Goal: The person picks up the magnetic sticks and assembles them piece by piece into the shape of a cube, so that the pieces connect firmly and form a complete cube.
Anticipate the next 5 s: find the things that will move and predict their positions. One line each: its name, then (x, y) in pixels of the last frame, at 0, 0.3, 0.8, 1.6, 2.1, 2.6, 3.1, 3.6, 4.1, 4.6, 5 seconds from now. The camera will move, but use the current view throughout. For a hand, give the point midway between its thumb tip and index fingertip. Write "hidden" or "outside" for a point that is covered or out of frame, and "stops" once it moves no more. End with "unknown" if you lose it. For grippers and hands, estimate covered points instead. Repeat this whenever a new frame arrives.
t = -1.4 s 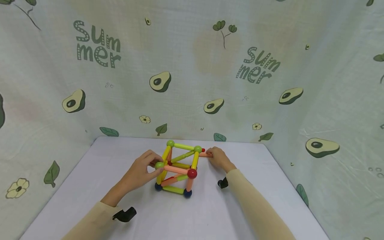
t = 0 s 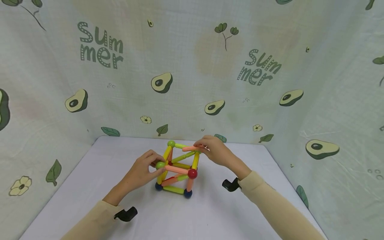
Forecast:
long pink magnetic stick: (191, 149) (183, 156) (174, 160) stops
short red magnetic stick: (203, 151) (203, 151) (203, 151) (203, 151) (203, 151) (203, 151) (202, 155) (208, 149) (193, 148) (188, 153) (188, 153)
right hand: (197, 151) (188, 157) (180, 163) (185, 155) (205, 148) (202, 152) (203, 157) (208, 152) (194, 150) (190, 155) (189, 156)

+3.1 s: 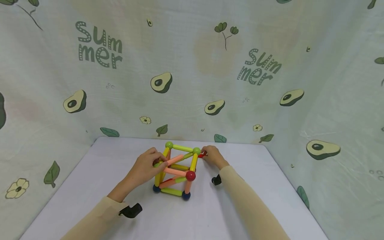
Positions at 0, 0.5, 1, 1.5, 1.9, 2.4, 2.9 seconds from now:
short red magnetic stick: (202, 155) (208, 149) (193, 148) (188, 153) stops
right hand: (203, 158) (208, 152) (194, 151) (189, 156) (189, 156) (191, 155) (194, 154)

